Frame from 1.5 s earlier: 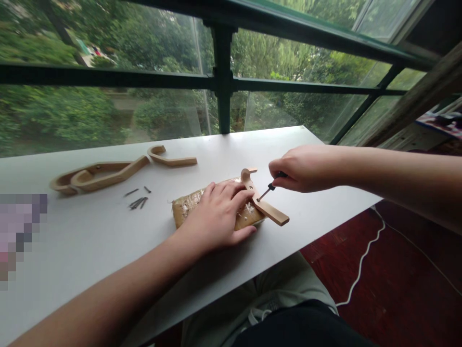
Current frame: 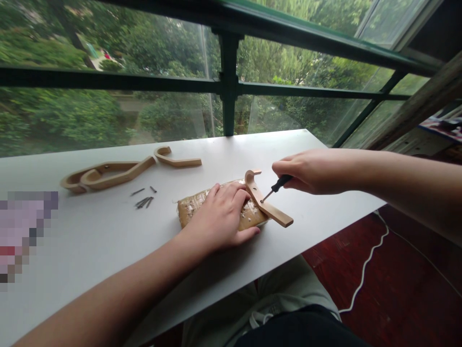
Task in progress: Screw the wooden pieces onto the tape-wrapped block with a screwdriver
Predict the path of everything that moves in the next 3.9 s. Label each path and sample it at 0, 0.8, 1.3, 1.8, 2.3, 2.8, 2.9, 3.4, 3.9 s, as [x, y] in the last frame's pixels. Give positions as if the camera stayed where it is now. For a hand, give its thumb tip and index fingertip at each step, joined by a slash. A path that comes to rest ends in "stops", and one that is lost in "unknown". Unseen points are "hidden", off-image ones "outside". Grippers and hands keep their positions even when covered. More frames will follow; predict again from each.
black-handled screwdriver: [276, 186] [276, 186] [273, 187] [271, 187] [298, 165] [291, 167] stops
curved wooden hook with two holes: [178, 162] [178, 162] [178, 162] [178, 162] [178, 162] [185, 167] [184, 170] [239, 204] [249, 209]
left hand: [258, 229]/[251, 203] [258, 230]/[249, 208] [257, 229]/[249, 205] [255, 223]/[250, 203] [224, 189]/[231, 184] [178, 168]/[182, 164] [180, 168]/[180, 167] [245, 220]/[247, 209] [256, 221]/[257, 213]
right hand: [287, 187]/[285, 183] [279, 186]/[285, 182] [280, 188]/[277, 185] [265, 184]/[275, 183] [300, 168]/[292, 165] [290, 170]/[285, 165] stops

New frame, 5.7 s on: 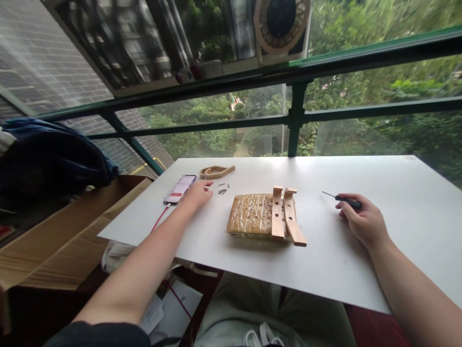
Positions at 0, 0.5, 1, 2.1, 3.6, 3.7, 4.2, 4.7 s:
black-handled screwdriver: [344, 200] [343, 200] [344, 201] [345, 200] [344, 199] [344, 199] [348, 197] [294, 173]
small dark screw: hidden hidden [217, 187] [213, 209] hidden hidden [281, 202] [279, 198]
left hand: [213, 192]/[214, 185] [219, 192]/[219, 191] [215, 192]/[217, 187] [211, 211]/[215, 210] [277, 205]/[278, 203] stops
right hand: [341, 202]/[339, 197] [342, 203]/[339, 197] [342, 203]/[340, 197] [344, 205]/[340, 196] [345, 205]/[340, 196] [345, 204]/[340, 196] [348, 201]/[348, 195] [301, 180]/[293, 175]

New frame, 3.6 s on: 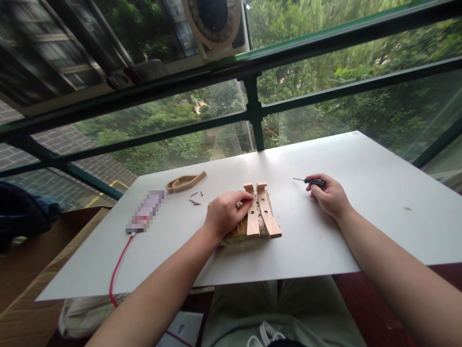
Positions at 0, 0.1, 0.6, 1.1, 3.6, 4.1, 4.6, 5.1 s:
black-handled screwdriver: [311, 181] [311, 181] [313, 179] [254, 168] [245, 182] [243, 184] [243, 181] [247, 176]
right hand: [312, 186]/[308, 179] [312, 186]/[307, 179] [314, 183]/[313, 177] [261, 175]/[254, 171] [245, 180]/[247, 181] [243, 185]/[245, 187] [250, 183]/[243, 183] [247, 180]/[251, 179]

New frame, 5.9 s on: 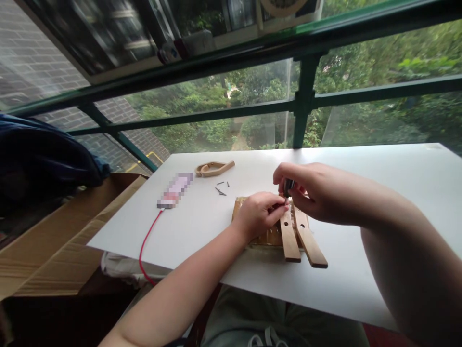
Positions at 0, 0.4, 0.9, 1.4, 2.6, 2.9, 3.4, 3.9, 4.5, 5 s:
right hand: [293, 195]/[280, 188] [293, 188]/[296, 186] [290, 188]/[294, 185] [283, 187]/[293, 183] [288, 185]/[288, 181] [287, 189]/[285, 180] [296, 186]/[286, 185] [292, 186]/[297, 186] [293, 187]/[302, 188] [294, 193]/[274, 188]

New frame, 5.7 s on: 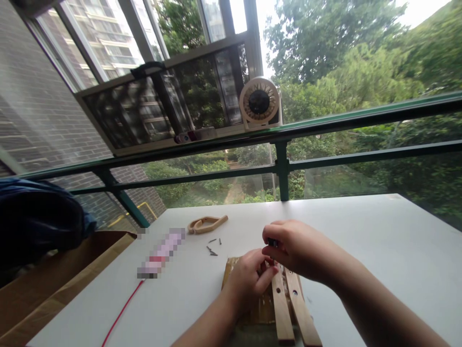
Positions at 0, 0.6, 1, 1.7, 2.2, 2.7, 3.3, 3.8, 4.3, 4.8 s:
right hand: [271, 250]/[281, 251] [277, 258]/[270, 260] [271, 250]/[278, 251] [279, 258]/[264, 250] [278, 250]/[275, 250] [273, 254]/[281, 249] [278, 250]/[275, 249] [274, 255]/[276, 249] [280, 255]/[270, 258] [273, 257]/[275, 253]

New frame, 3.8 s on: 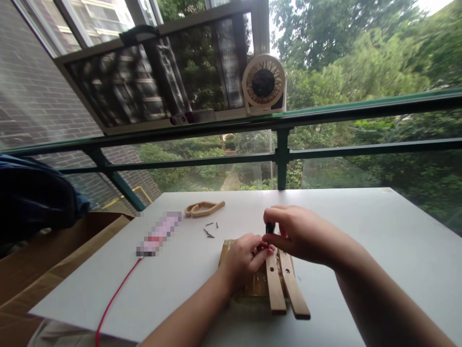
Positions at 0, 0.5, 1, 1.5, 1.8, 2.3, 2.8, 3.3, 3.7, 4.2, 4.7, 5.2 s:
right hand: [271, 237]/[274, 232] [277, 237]/[267, 239] [270, 239]/[273, 235] [280, 236]/[263, 231] [279, 235]/[272, 228] [276, 234]/[272, 228] [278, 235]/[274, 233] [274, 234]/[275, 229] [272, 239]/[267, 229] [280, 239]/[271, 235] [274, 237]/[271, 232] [276, 241]/[266, 230]

